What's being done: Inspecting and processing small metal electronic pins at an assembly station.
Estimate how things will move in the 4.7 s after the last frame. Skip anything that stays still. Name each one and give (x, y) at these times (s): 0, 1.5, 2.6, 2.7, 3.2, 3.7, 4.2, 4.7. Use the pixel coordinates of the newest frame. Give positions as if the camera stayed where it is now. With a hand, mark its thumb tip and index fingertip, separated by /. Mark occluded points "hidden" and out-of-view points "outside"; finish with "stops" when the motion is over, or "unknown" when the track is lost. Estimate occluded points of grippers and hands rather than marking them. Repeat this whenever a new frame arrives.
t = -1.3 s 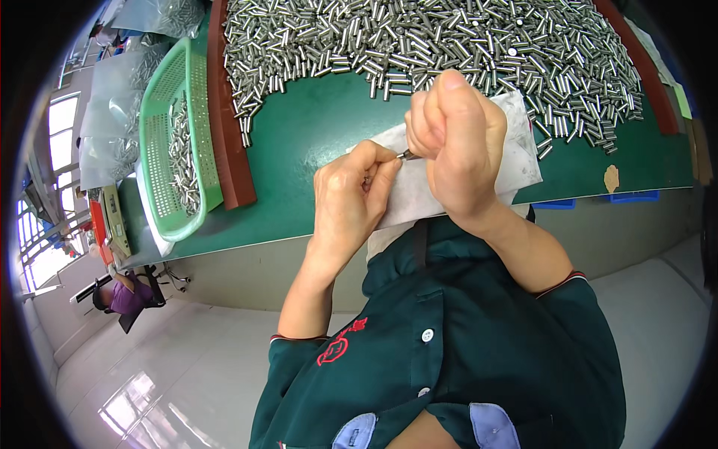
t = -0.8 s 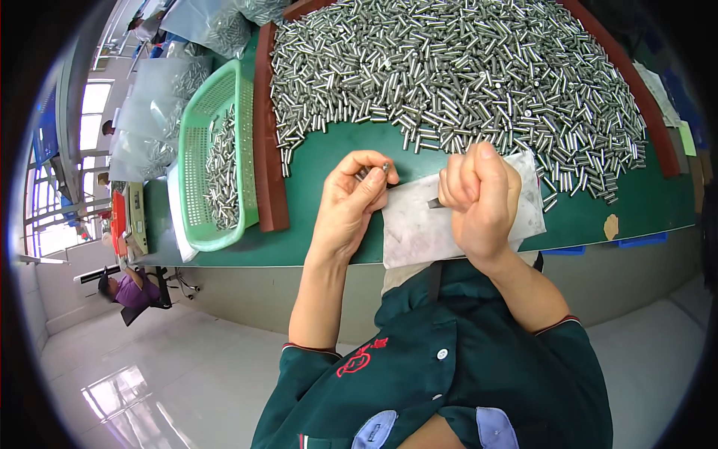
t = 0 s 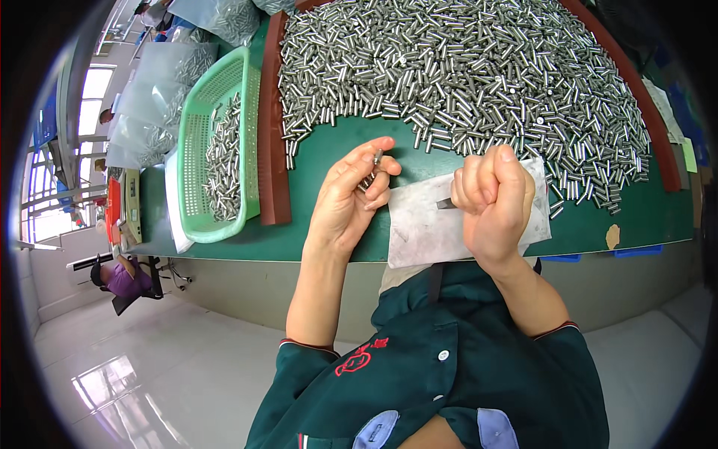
handful of small metal pins: (371, 172) (372, 125) (426, 207) (425, 206) (426, 206) (426, 205) (368, 182) (368, 120)
left hand: (365, 154)/(386, 145) (369, 121)/(383, 116) (417, 211)/(409, 211) (417, 211)/(410, 211) (417, 212)/(411, 211) (418, 210)/(410, 209) (350, 151)/(377, 160) (371, 125)/(366, 120)

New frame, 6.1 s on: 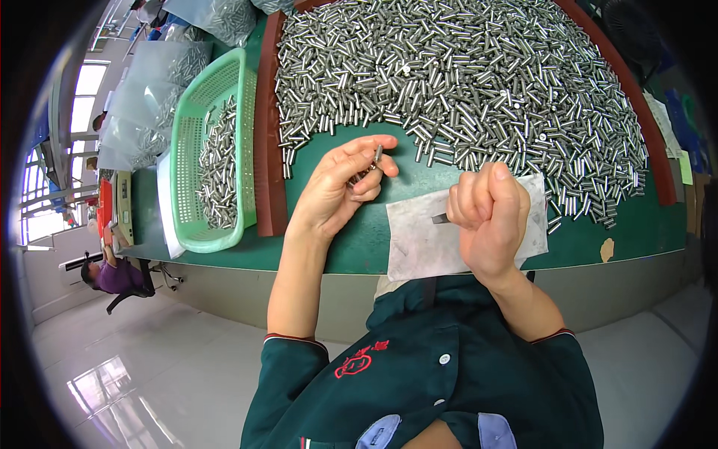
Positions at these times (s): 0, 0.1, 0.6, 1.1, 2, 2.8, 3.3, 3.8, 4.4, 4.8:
handful of small metal pins: (369, 166) (368, 167) (361, 168) (190, 189) hidden hidden hidden hidden hidden hidden
handful of small metal pins: hidden hidden hidden hidden (396, 133) (428, 224) (429, 224) (429, 224) (429, 223) (423, 221)
left hand: (369, 149)/(390, 145) (367, 147)/(389, 144) (358, 141)/(371, 149) (202, 164)/(199, 157) (386, 140)/(385, 130) (417, 229)/(411, 225) (420, 230)/(414, 229) unknown

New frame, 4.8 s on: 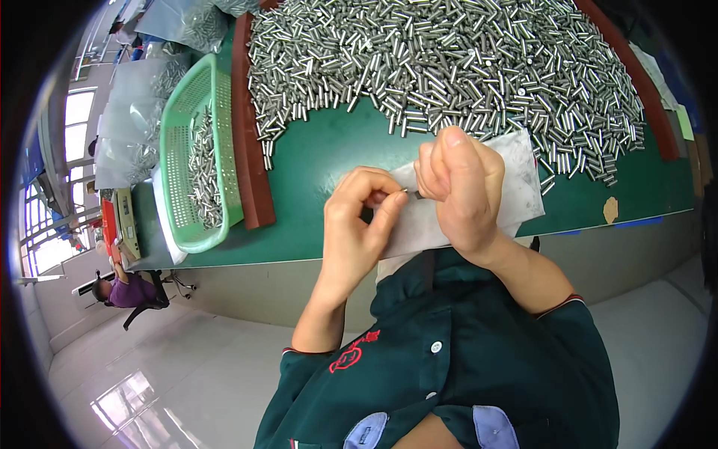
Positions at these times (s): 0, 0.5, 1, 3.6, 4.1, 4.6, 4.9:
handful of small metal pins: (402, 192) (355, 160) (346, 108) (369, 106) (339, 120) (341, 126) (396, 178)
left hand: (396, 195)/(389, 191) (336, 145)/(358, 152) (360, 107)/(346, 109) (366, 114)/(359, 109) (367, 111)/(364, 104) (366, 119)/(367, 112) (387, 184)/(382, 180)
right hand: (450, 130)/(450, 184) (458, 127)/(453, 179) (461, 131)/(456, 183) (470, 133)/(461, 184) unknown

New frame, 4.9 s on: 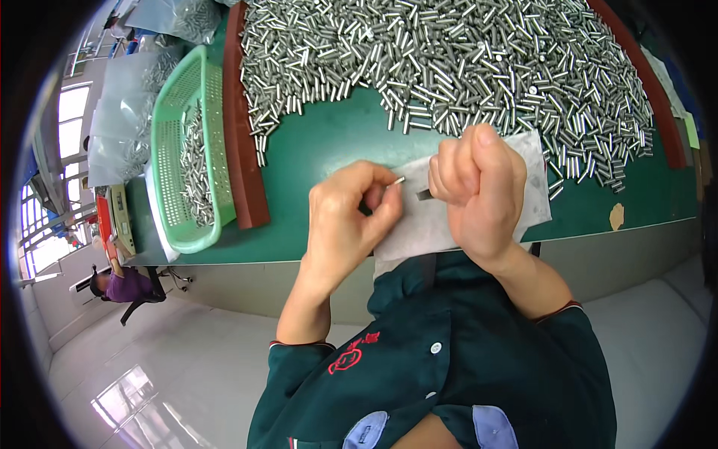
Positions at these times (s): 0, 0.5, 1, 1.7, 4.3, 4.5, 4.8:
flat metal scraper tool: (425, 194) (426, 203) (422, 204) (413, 207) (419, 200) (421, 203) (423, 206)
handful of small metal pins: (398, 182) (407, 203) (407, 203) (406, 203) (398, 207) (400, 208) (406, 206)
left hand: (389, 187)/(383, 184) (395, 212)/(389, 213) (395, 211)/(390, 213) (394, 213)/(390, 213) (399, 212)/(391, 206) (399, 215)/(390, 213) (399, 213)/(389, 218)
right hand: (481, 129)/(473, 185) (486, 127)/(480, 183) (481, 127)/(475, 185) (448, 145)/(448, 199) (475, 121)/(470, 180) (477, 125)/(470, 184) (488, 128)/(482, 186)

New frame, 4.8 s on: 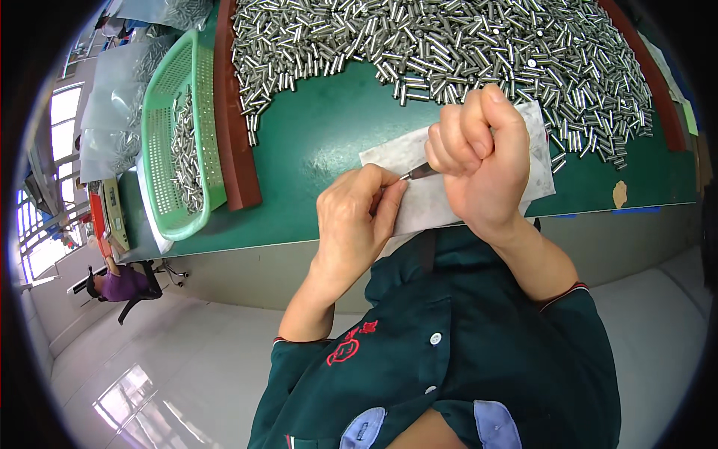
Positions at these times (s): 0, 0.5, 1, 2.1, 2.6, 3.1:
flat metal scraper tool: (422, 171) (421, 170) (403, 164) (406, 171) (411, 171) (408, 166)
handful of small metal pins: (403, 177) (403, 178) (403, 178) (296, 155) hidden hidden
left hand: (395, 185)/(385, 191) (394, 185)/(384, 191) (395, 187)/(386, 191) (274, 159)/(303, 147) (200, 126)/(187, 125) (341, 71)/(328, 71)
right hand: (489, 89)/(484, 149) (490, 87)/(486, 147) (450, 102)/(452, 166) (446, 101)/(450, 160) (446, 107)/(450, 167) (449, 106)/(452, 166)

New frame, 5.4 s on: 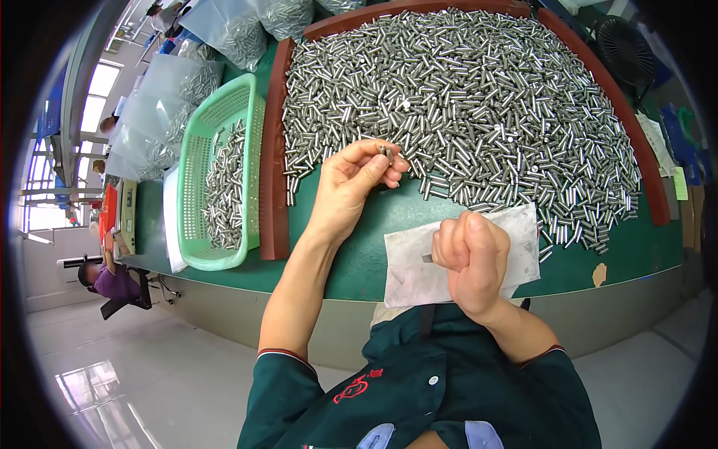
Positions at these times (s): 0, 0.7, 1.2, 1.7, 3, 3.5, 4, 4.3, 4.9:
handful of small metal pins: (386, 154) (406, 255) (407, 257) (408, 256) (384, 232) (373, 207) (362, 171) (356, 151) (374, 155)
left hand: (383, 157)/(393, 149) (404, 261)/(400, 254) (404, 261)/(400, 255) (404, 260)/(401, 255) (375, 231)/(396, 229) (358, 203)/(390, 203) (355, 144)/(352, 160) (366, 151)/(355, 154) (368, 159)/(377, 150)
right hand: (471, 215)/(463, 257) (486, 196)/(476, 242) unknown

